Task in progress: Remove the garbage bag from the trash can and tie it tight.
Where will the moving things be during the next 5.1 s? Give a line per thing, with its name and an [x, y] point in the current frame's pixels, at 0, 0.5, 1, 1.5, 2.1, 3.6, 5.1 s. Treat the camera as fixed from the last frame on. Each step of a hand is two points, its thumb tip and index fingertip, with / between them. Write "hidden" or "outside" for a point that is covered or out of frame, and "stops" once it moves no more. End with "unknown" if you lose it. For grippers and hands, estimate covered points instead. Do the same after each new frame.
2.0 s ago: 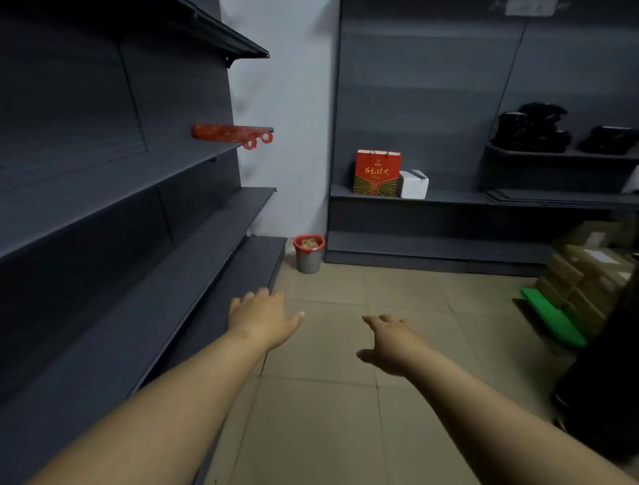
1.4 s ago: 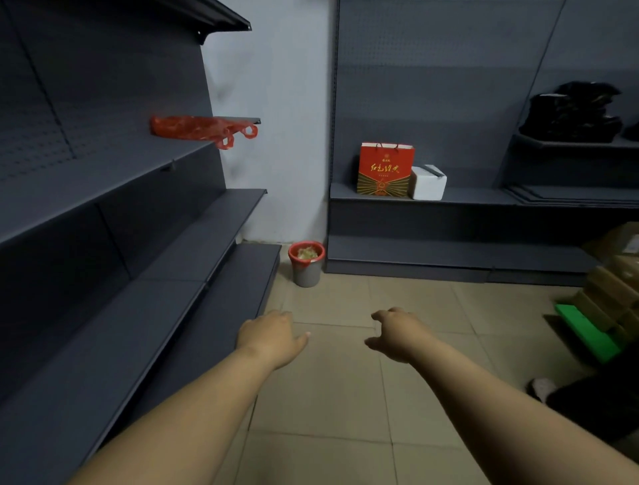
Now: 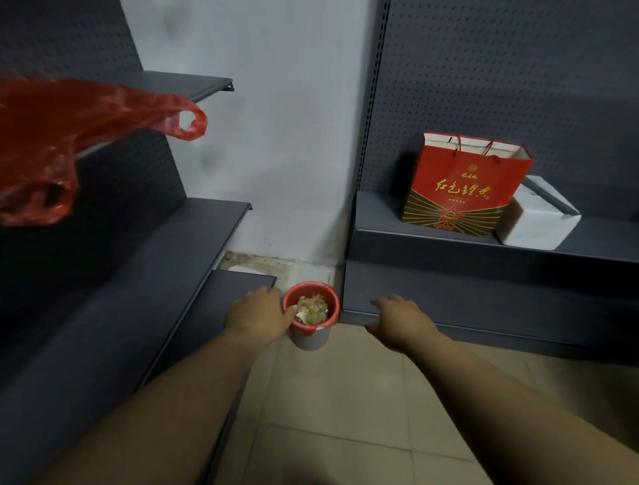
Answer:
left hand: [297, 303]/[278, 292] [304, 240]/[292, 241] [290, 253]/[283, 261] [294, 293]/[292, 305] [290, 314]/[295, 322] [295, 286]/[300, 280] [308, 279]/[315, 286]
right hand: [363, 322]/[371, 300] [350, 246]/[352, 238] [340, 263]/[340, 261] [328, 286]/[328, 287] [330, 288]/[328, 298] [323, 264]/[325, 268] [310, 285]/[311, 282]

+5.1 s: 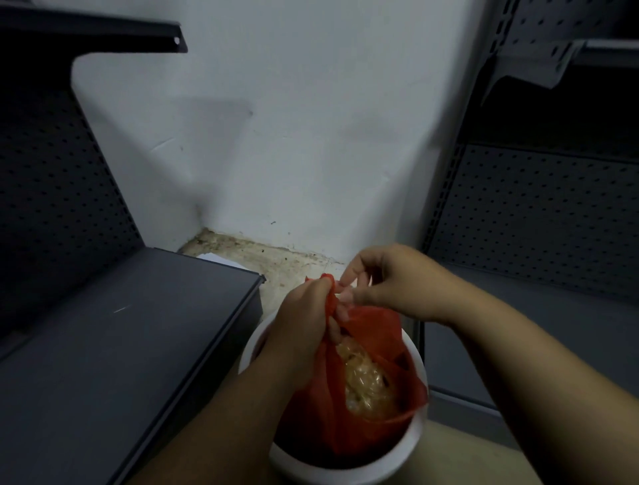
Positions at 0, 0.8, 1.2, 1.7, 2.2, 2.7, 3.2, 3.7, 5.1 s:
filled red garbage bag: [349, 375] [340, 383] [340, 388] [337, 391] [335, 379] [340, 384] [340, 389] [341, 367] [348, 380]
left hand: [329, 277]/[349, 304] [319, 286]/[333, 308] [338, 309]/[327, 339] [328, 298]/[341, 322] [257, 312]/[265, 325] [299, 297]/[305, 296] [300, 311]/[314, 316] [277, 279]/[288, 301] [355, 310]/[356, 335]
right hand: [333, 298]/[339, 287] [321, 295]/[310, 326] [353, 334]/[346, 338] [329, 319]/[327, 310] [387, 308]/[399, 328] [353, 297]/[353, 309] [352, 301]/[348, 310] [376, 261]/[375, 277] [346, 316]/[352, 314]

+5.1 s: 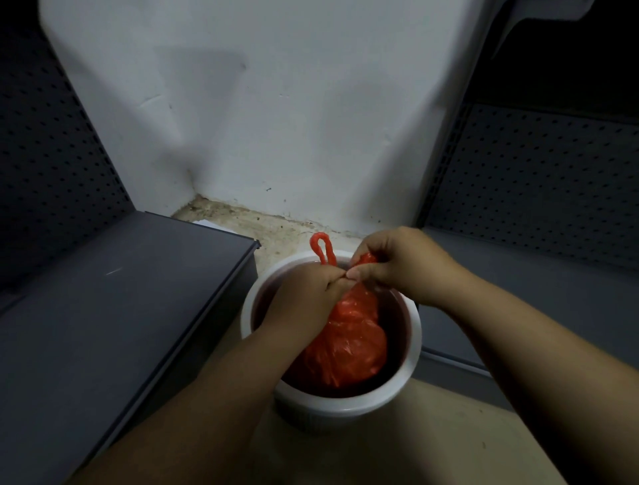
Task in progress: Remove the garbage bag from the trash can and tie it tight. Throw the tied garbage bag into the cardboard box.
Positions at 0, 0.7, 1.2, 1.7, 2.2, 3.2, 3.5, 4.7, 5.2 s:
filled red garbage bag: [341, 335] [337, 346] [335, 341] [328, 339] [332, 335] [327, 328] [328, 332] outside hidden
left hand: [350, 270]/[351, 294] [333, 271]/[341, 262] [334, 278]/[327, 306] [329, 288]/[330, 308] [316, 283]/[323, 278] [276, 289]/[283, 258] [272, 298]/[280, 261] unknown
right hand: [341, 274]/[347, 273] [323, 302]/[334, 310] [337, 288]/[340, 286] [342, 314]/[349, 313] [358, 323]/[357, 331] [326, 299]/[331, 296] [328, 300]/[332, 294] unknown

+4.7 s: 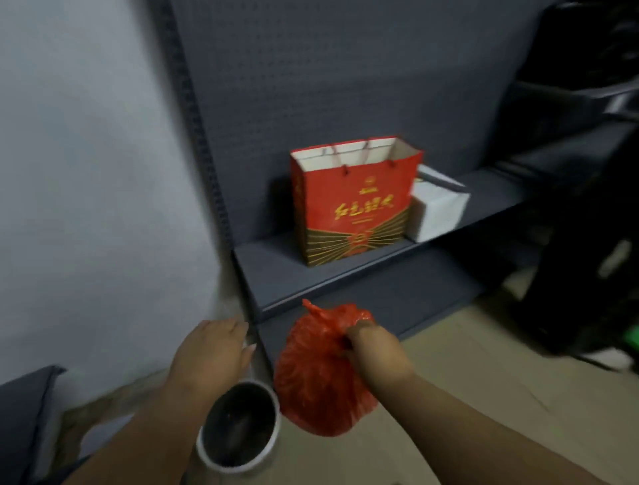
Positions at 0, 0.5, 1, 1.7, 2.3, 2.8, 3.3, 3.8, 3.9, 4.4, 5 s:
filled red garbage bag: [324, 372] outside hidden hidden hidden hidden hidden hidden hidden hidden hidden
left hand: [247, 350]/[233, 352] outside unknown
right hand: [340, 347]/[344, 344] outside unknown

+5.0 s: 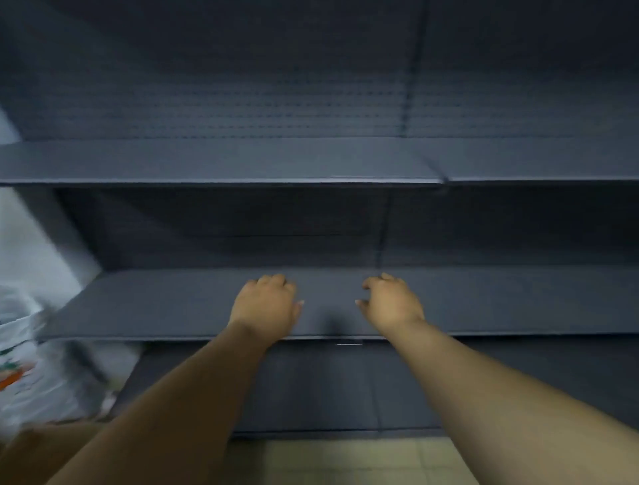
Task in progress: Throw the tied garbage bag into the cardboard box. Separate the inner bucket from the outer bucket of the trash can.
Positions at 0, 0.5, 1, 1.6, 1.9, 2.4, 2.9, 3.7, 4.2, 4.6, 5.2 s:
left hand: [302, 298]/[289, 286] outside/[621, 314] outside outside outside outside outside outside outside outside outside
right hand: [358, 296]/[366, 282] outside outside outside outside outside outside outside outside outside outside

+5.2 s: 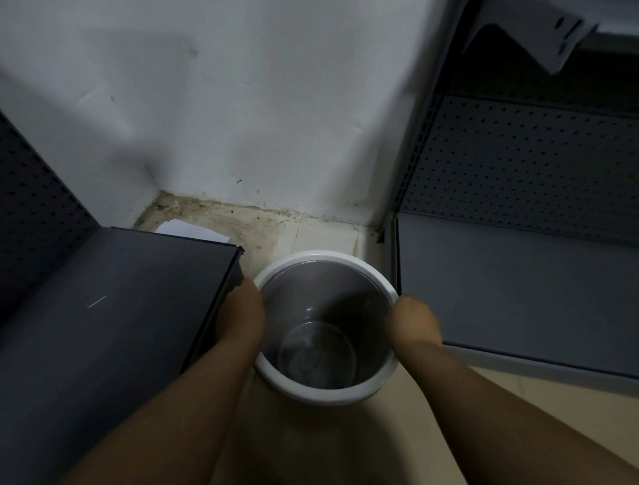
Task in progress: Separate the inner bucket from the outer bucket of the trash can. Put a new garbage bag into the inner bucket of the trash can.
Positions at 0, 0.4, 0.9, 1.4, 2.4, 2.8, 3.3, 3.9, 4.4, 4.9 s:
white trash can rim ring: [326, 327] [332, 317] [467, 335] [516, 450] [479, 443] [500, 440] [500, 440] hidden hidden hidden
left hand: [246, 289]/[249, 294] [259, 282]/[262, 279] [387, 258]/[372, 245] [439, 293]/[421, 274] [418, 301]/[402, 282] [413, 282]/[397, 263] outside/[412, 17] unknown
right hand: [395, 310]/[398, 308] [410, 301]/[414, 302] [544, 328]/[541, 322] [589, 442]/[592, 436] [534, 434]/[531, 431] [505, 397]/[514, 382] outside unknown

